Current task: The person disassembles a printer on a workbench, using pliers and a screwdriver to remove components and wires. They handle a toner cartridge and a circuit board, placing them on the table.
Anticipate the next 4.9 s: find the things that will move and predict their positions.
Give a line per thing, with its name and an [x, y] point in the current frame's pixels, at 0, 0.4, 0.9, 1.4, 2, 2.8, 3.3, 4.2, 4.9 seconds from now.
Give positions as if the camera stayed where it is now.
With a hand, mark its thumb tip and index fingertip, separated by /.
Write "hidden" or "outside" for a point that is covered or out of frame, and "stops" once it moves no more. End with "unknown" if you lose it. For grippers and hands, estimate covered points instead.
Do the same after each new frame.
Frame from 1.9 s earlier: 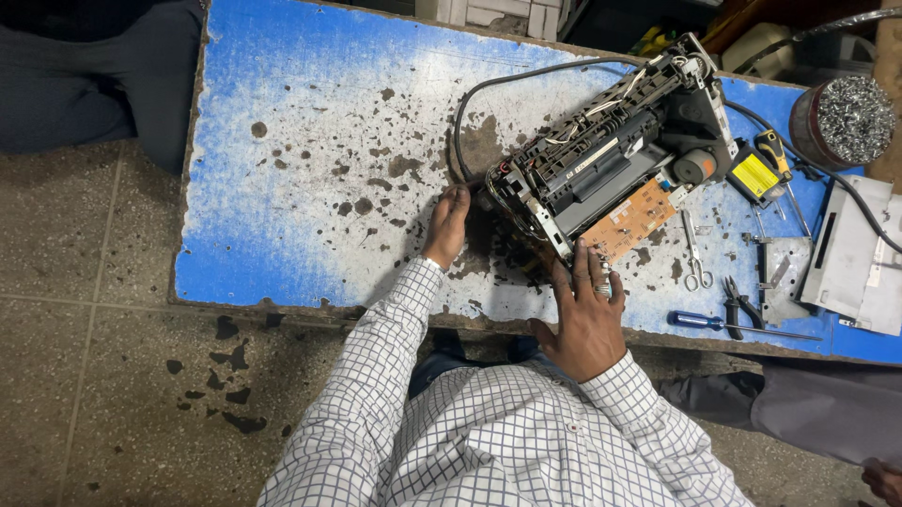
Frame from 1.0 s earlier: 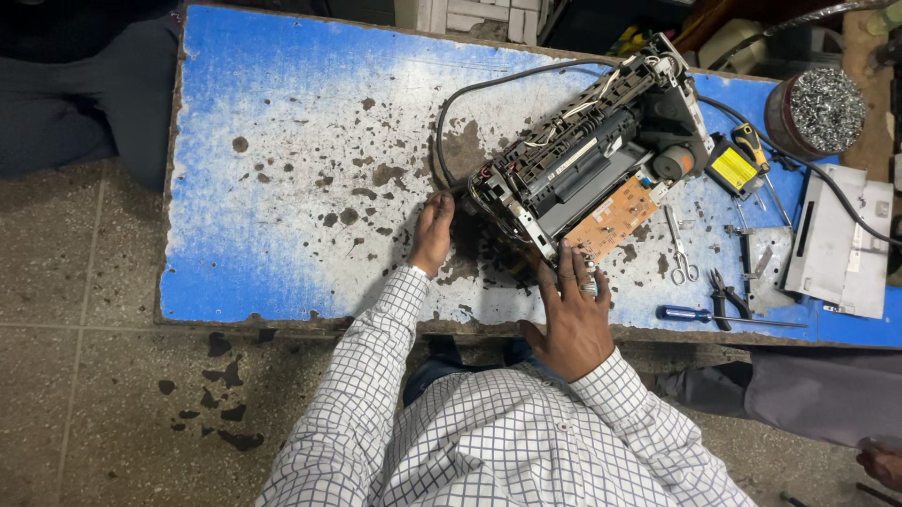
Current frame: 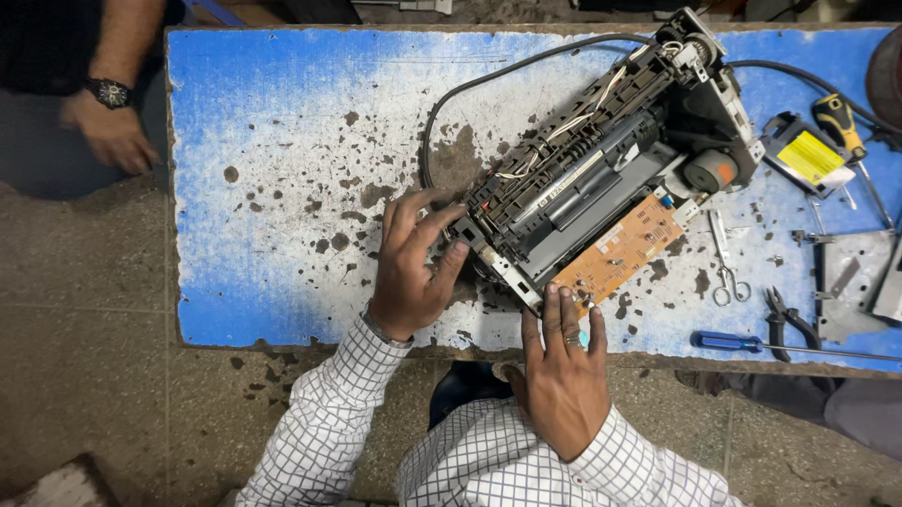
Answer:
left hand: [464, 244]/[458, 210] [480, 245]/[471, 201] [491, 235]/[482, 182] [528, 239]/[521, 179] [523, 250]/[515, 183] [528, 251]/[513, 185] [586, 169]/[557, 135] [612, 248]/[622, 185] unknown
right hand: [507, 368]/[530, 306] [506, 371]/[530, 302] [511, 371]/[533, 300] [510, 371]/[532, 304] [511, 371]/[531, 304] [515, 371]/[532, 302] [512, 370]/[531, 301] [528, 353]/[543, 302] [505, 378]/[536, 312]

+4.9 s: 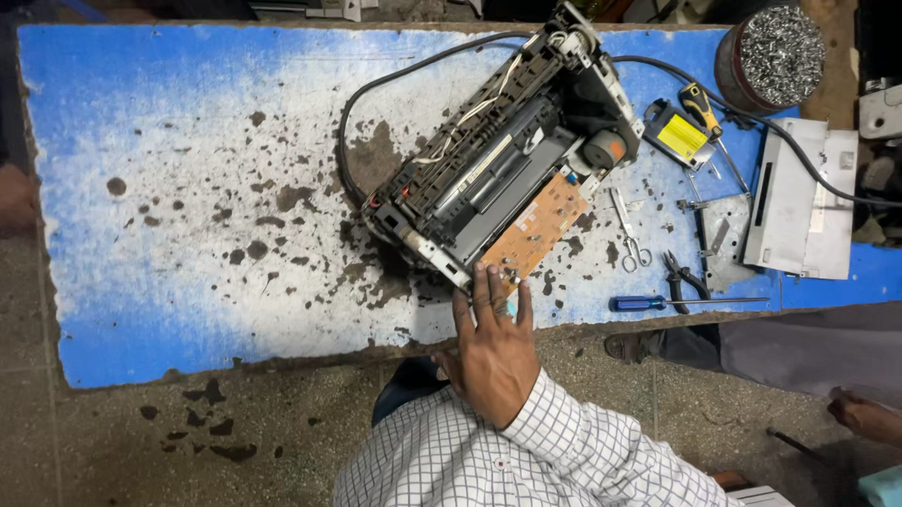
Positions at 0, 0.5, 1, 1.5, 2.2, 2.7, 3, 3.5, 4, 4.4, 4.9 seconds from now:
open printer chassis with orange circuit boards: [505, 152] [505, 152] [505, 152] [505, 152] [505, 152] [505, 152] [505, 152] [502, 162] [503, 249] [617, 180] [626, 102]
black power cable: [468, 45] [468, 45] [468, 45] [468, 45] [494, 41] [497, 37] [517, 42] stops
right hand: [437, 354]/[465, 286] [442, 355]/[474, 295] [455, 345]/[491, 289] [429, 334]/[459, 275] [435, 329]/[461, 279] [433, 332]/[460, 282] [443, 327]/[459, 282] [471, 329]/[459, 292] [641, 304]/[614, 270] [760, 134]/[743, 119] [808, 100]/[804, 61]

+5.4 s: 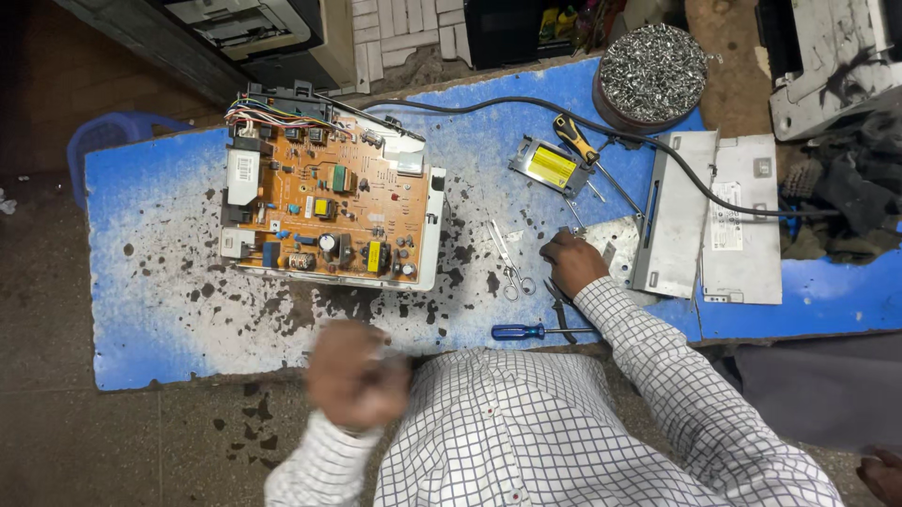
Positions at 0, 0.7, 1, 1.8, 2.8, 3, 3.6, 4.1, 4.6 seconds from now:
long blue-handled screwdriver: [567, 331] [572, 330] [565, 334] [706, 314] [471, 332] [469, 341] [280, 115] [235, 102] [213, 84]
left hand: [383, 345]/[376, 341] [432, 314]/[445, 310] [480, 271]/[477, 269] [492, 284]/[493, 285] [270, 349]/[277, 347] [256, 344]/[262, 339] [234, 341]/[250, 328] [168, 306]/[173, 281] [189, 271]/[170, 239]
right hand: [547, 259]/[541, 253] [561, 335]/[559, 314] [570, 339]/[569, 327] [652, 323]/[656, 328] [382, 345]/[402, 340] [374, 344]/[398, 339] [166, 133]/[185, 130] [130, 138]/[104, 99] [87, 114]/[102, 98]

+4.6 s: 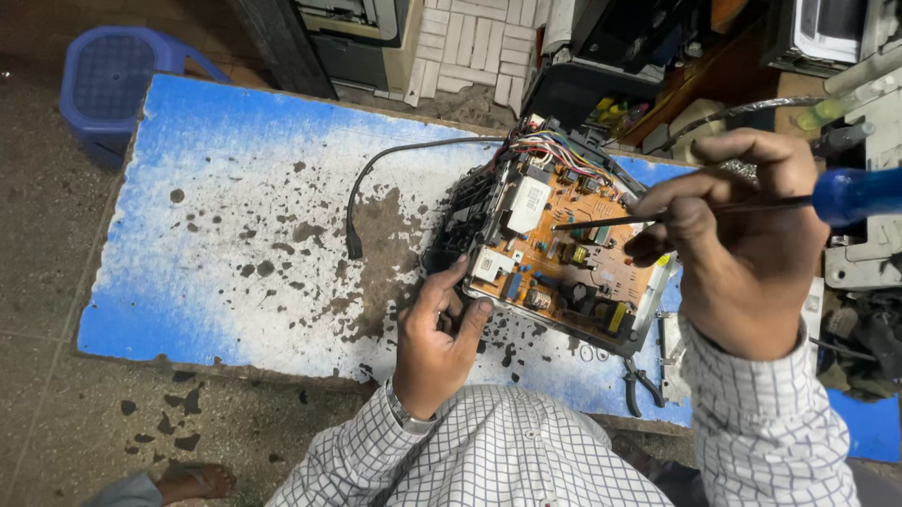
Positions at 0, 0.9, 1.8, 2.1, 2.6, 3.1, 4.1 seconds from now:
open printer chassis with orange circuit boards: [564, 239] [567, 246] [577, 251] stops
long blue-handled screwdriver: [782, 204] [781, 209] [782, 460] [784, 477] [889, 500] [889, 431] [878, 389]
left hand: [490, 301]/[467, 259] [489, 305]/[468, 263] [507, 385]/[511, 384] [529, 404]/[527, 393] [519, 400]/[529, 372] [452, 363]/[462, 354] [444, 359]/[447, 351]
right hand: [687, 193]/[698, 182] [687, 212]/[699, 210] [706, 438]/[715, 438] [703, 450]/[712, 447] [799, 466]/[807, 461] [818, 396]/[831, 405] [802, 365]/[807, 340]

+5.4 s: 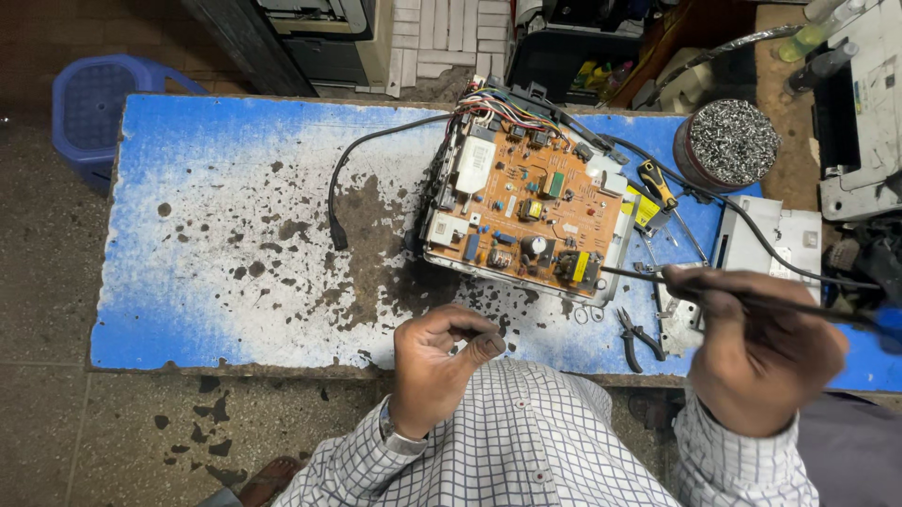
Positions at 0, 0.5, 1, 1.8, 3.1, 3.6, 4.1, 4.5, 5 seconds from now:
open printer chassis with orange circuit boards: [527, 200] [527, 200] [527, 200] [516, 195] [496, 203] [500, 193] [515, 287] [448, 343] [458, 331]
long blue-handled screwdriver: [803, 307] [752, 388] [712, 232] [642, 222] [591, 235] [769, 291] [620, 341] [573, 357] [573, 357]
left hand: [499, 344]/[496, 330] [502, 336]/[505, 335] [457, 313]/[466, 288] [439, 249]/[422, 221] [430, 262]/[412, 236] [430, 260]/[397, 211] [432, 358]/[419, 305] [372, 443]/[362, 413] [377, 422]/[378, 414]
right hand: [716, 283]/[715, 283] [672, 369]/[676, 363] [642, 230]/[640, 225] [510, 199]/[518, 182] [529, 214]/[534, 218] [811, 292]/[799, 289] [596, 369]/[610, 355] [539, 382]/[521, 388] [513, 402]/[503, 394]

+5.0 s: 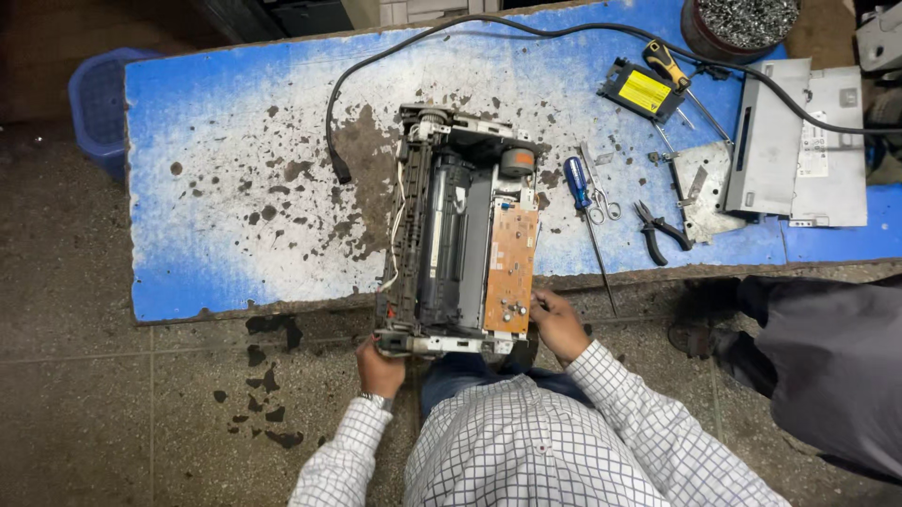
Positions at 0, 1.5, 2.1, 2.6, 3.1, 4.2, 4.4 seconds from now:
open printer chassis with orange circuit boards: [462, 237] hidden [483, 155] stops
black power cable: [486, 18] [333, 111] [345, 102] [359, 93] [372, 91] [382, 78] [382, 78]
left hand: [398, 339]/[398, 331] [368, 188]/[379, 171] [394, 235]/[402, 218] [326, 232]/[342, 220] [344, 238]/[358, 228] [342, 262]/[349, 236] [342, 261]/[350, 237]

